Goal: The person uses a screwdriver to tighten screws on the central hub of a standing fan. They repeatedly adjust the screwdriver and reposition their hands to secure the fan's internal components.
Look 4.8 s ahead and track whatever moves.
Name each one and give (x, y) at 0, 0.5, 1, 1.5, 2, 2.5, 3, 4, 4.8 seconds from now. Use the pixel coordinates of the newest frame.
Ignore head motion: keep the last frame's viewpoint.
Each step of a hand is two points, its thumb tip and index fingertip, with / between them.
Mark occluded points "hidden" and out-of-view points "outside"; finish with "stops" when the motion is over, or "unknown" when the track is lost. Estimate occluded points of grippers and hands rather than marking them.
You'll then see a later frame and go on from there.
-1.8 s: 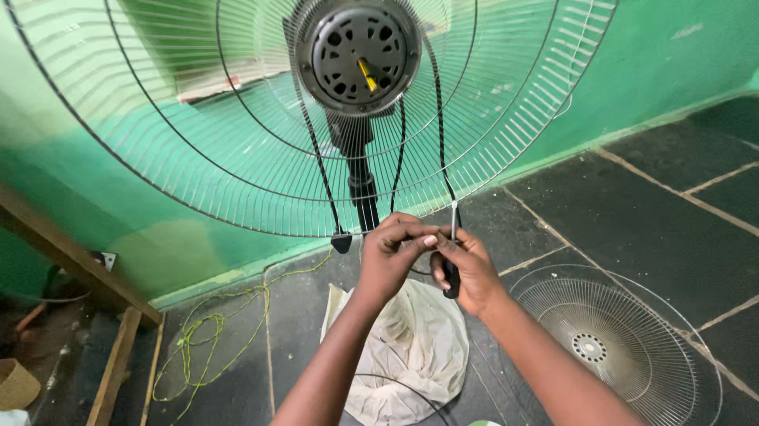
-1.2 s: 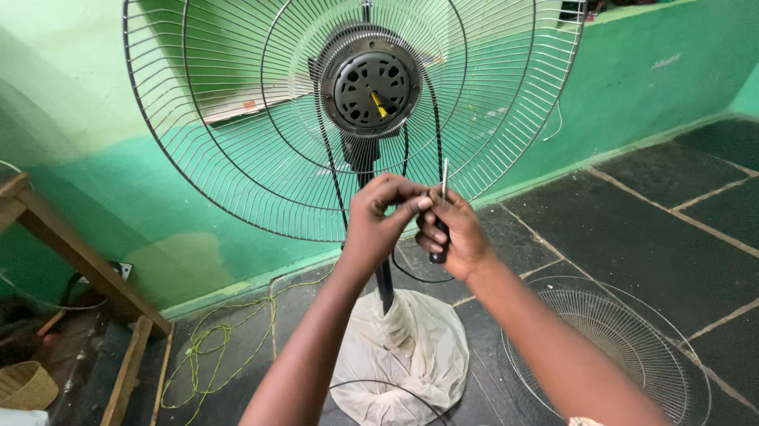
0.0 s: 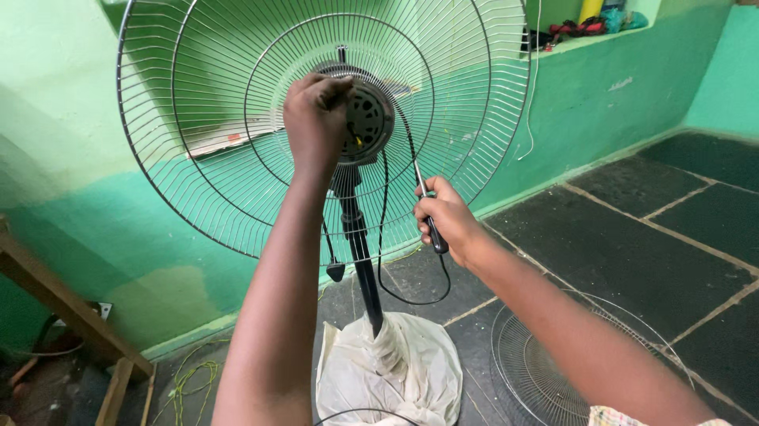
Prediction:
black-handled screwdriver: (431, 213) (426, 213) (424, 205) (392, 115) (388, 112) (384, 110) (382, 104) (383, 97) (384, 86)
right hand: (419, 209)/(420, 194) (415, 211)/(412, 194) (416, 197)/(409, 183) (383, 122)/(376, 101) (379, 120)/(376, 108) (378, 118)/(376, 114) (377, 112)/(376, 115) (375, 111)/(399, 95) (380, 95)/(398, 89)

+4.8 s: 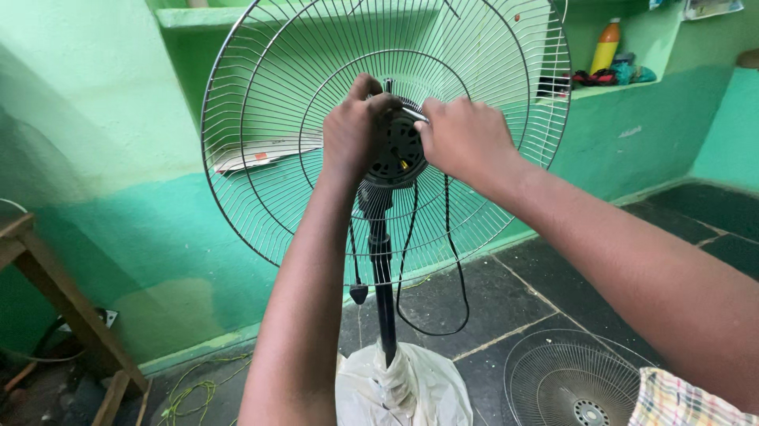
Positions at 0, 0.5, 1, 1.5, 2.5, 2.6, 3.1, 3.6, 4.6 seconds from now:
black-handled screwdriver: (423, 120) (422, 119) (429, 121) (419, 124) (454, 330) (450, 346) (454, 246) (452, 230) (458, 236)
left hand: (392, 114)/(396, 106) (394, 115)/(400, 108) (397, 118)/(397, 110) (393, 121)/(398, 114) (381, 124)/(381, 115) (385, 125)/(384, 116) (384, 124)/(393, 113) (389, 122)/(399, 107) (381, 115)/(386, 108)
right hand: (420, 127)/(436, 123) (420, 128)/(438, 122) (424, 125)/(444, 119) (416, 135)/(434, 128) (447, 332)/(452, 329) (444, 346)/(449, 341) (449, 257)/(457, 246) (448, 240)/(458, 229) (456, 247)/(466, 238)

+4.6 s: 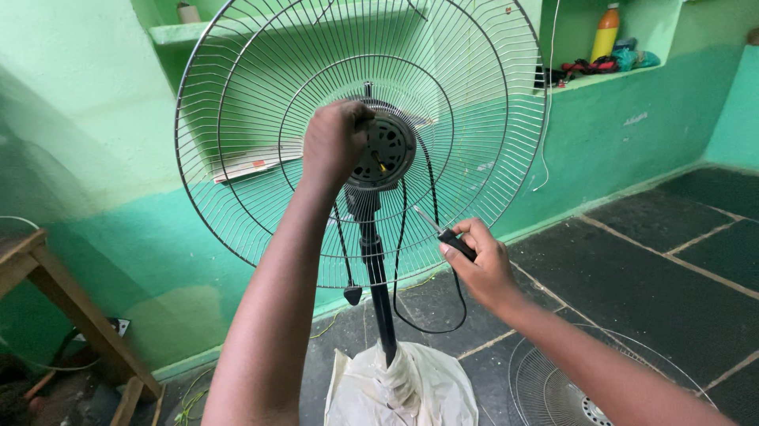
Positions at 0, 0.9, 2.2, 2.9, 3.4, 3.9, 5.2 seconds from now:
black-handled screwdriver: (447, 237) (413, 141) (408, 129) (398, 125) (392, 121) (406, 118) (402, 126)
right hand: (445, 247)/(455, 238) (406, 145)/(409, 128) (401, 139)/(423, 139) (394, 136)/(413, 129) (397, 137)/(401, 130) (405, 119)/(423, 126) (399, 127)/(422, 128)

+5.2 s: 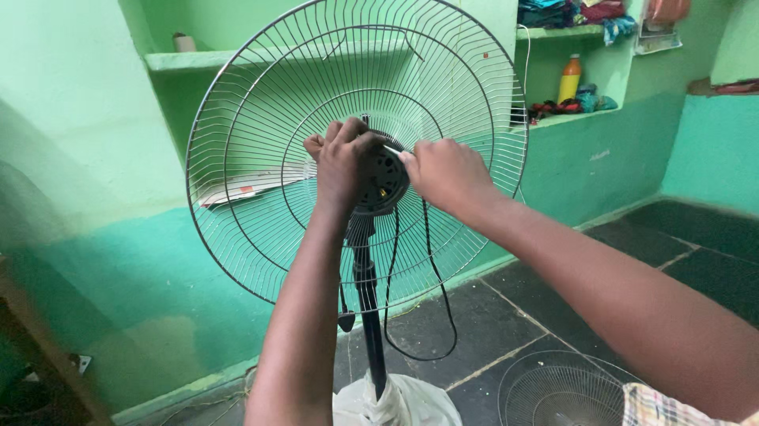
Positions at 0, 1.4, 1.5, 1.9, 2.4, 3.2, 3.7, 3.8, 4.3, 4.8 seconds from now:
black-handled screwdriver: (404, 156) (420, 157) (435, 176) (475, 414) (467, 417) (458, 402) (465, 397) stops
left hand: (380, 151)/(384, 142) (381, 148)/(380, 142) (381, 147)/(376, 140) (357, 137)/(360, 135) (375, 333)/(369, 323) (413, 396)/(407, 384) (417, 391)/(412, 381) (418, 391)/(416, 380) (423, 388)/(424, 388) (430, 394)/(425, 393)
right hand: (402, 157)/(423, 159) (416, 161)/(434, 167) (446, 186)/(449, 199) (468, 387)/(458, 387) (460, 421)/(452, 414) (428, 400)/(419, 388) (432, 396)/(431, 392) (433, 395)/(432, 391) (433, 393)/(432, 386) (431, 396)/(427, 391)

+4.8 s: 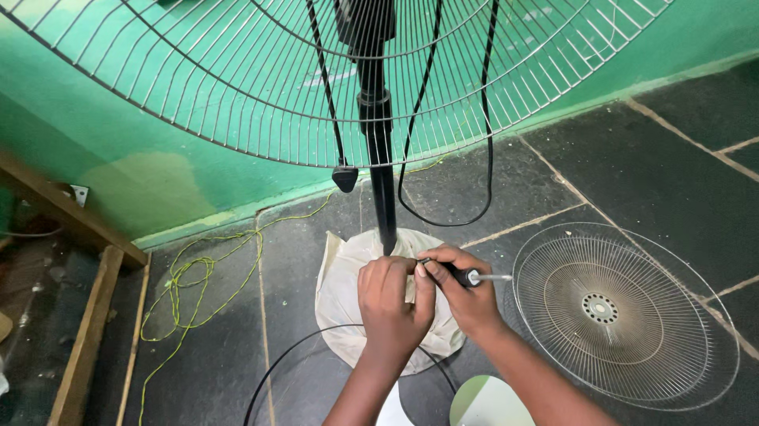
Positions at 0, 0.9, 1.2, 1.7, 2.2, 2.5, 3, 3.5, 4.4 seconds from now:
black-handled screwdriver: (467, 277) (468, 253) (461, 252) (423, 244) (426, 251) (419, 255) (423, 256) (425, 257) (470, 2)
left hand: (422, 269)/(415, 267) (422, 262)/(424, 246) (421, 261)/(421, 247) (383, 177)/(376, 163) outside outside outside outside outside
right hand: (426, 266)/(422, 260) (441, 250)/(439, 256) (432, 250)/(428, 254) (432, 243)/(419, 236) (432, 250)/(419, 240) (425, 255)/(411, 246) (428, 255)/(414, 245) (432, 253)/(418, 245) (474, 30)/outside

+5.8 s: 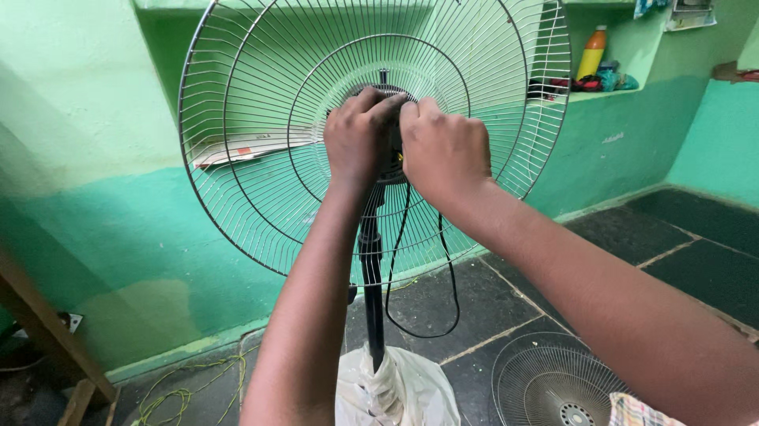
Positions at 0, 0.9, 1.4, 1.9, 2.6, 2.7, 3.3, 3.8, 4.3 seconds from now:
right hand: (415, 135)/(419, 127) (415, 117)/(432, 116) (420, 129)/(438, 121) (422, 135)/(422, 137) (435, 120)/(433, 119) (430, 120)/(436, 115) (424, 123)/(422, 123) (421, 119)/(438, 117) (434, 125)/(432, 112)

